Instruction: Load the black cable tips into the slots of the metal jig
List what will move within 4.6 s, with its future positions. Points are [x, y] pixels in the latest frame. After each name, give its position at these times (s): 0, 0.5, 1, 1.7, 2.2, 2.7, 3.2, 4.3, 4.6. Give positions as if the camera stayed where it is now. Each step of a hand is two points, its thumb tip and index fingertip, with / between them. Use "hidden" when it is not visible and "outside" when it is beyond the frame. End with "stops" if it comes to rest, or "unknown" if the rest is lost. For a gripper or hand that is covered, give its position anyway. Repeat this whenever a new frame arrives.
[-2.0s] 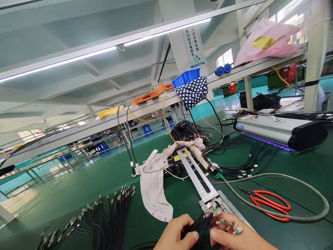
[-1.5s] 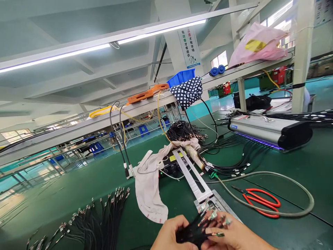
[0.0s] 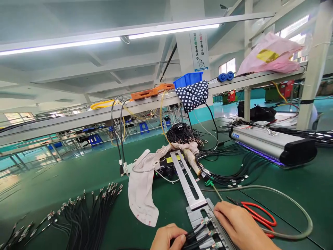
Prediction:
bunch of black cables with metal tips: [196, 237] [188, 231] [190, 220] [192, 220] [194, 222] [190, 239] outside [189, 240] [189, 239]
left hand: [186, 236]/[192, 243] [184, 232]/[182, 233] [183, 216]/[185, 226] [184, 218]/[188, 225] [186, 220]/[190, 228] [188, 221]/[192, 229] [193, 221]/[188, 228] [182, 240]/[182, 243] [181, 236]/[179, 241]
right hand: [215, 209]/[216, 222] [224, 235]/[216, 247] [221, 208]/[216, 216] [220, 209]/[215, 218] [216, 210]/[210, 218] [219, 229]/[199, 214] [212, 236]/[196, 225] [214, 198]/[210, 203] [215, 201]/[211, 208]

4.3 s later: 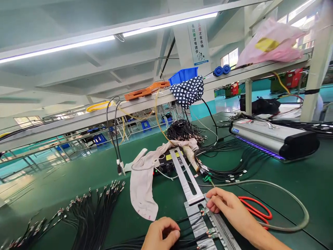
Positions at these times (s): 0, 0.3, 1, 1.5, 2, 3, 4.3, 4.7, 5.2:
bunch of black cables with metal tips: [185, 234] [185, 233] [187, 229] [185, 235] [184, 238] [188, 234] [189, 230] [191, 230] [192, 235]
right hand: [209, 194]/[206, 199] [210, 197]/[207, 204] [212, 196]/[210, 204] [210, 203]/[207, 211] [211, 231]/[195, 225] [209, 199]/[206, 203] [210, 199]/[214, 211] [211, 199]/[214, 210] [207, 216]/[202, 225]

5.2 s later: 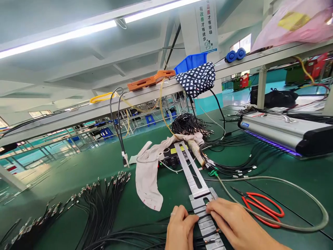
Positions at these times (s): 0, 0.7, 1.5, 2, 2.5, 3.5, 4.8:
bunch of black cables with metal tips: [197, 226] [197, 234] [195, 218] [196, 218] [199, 217] [190, 229] [201, 219]
left hand: [191, 217]/[198, 219] [191, 229]/[199, 223] [182, 220]/[188, 224] unknown
right hand: [212, 209]/[207, 218] [215, 229]/[205, 229] [222, 193]/[217, 195] [222, 194]/[218, 197] [221, 208]/[214, 210] [221, 224]/[204, 214] [223, 196]/[219, 203]

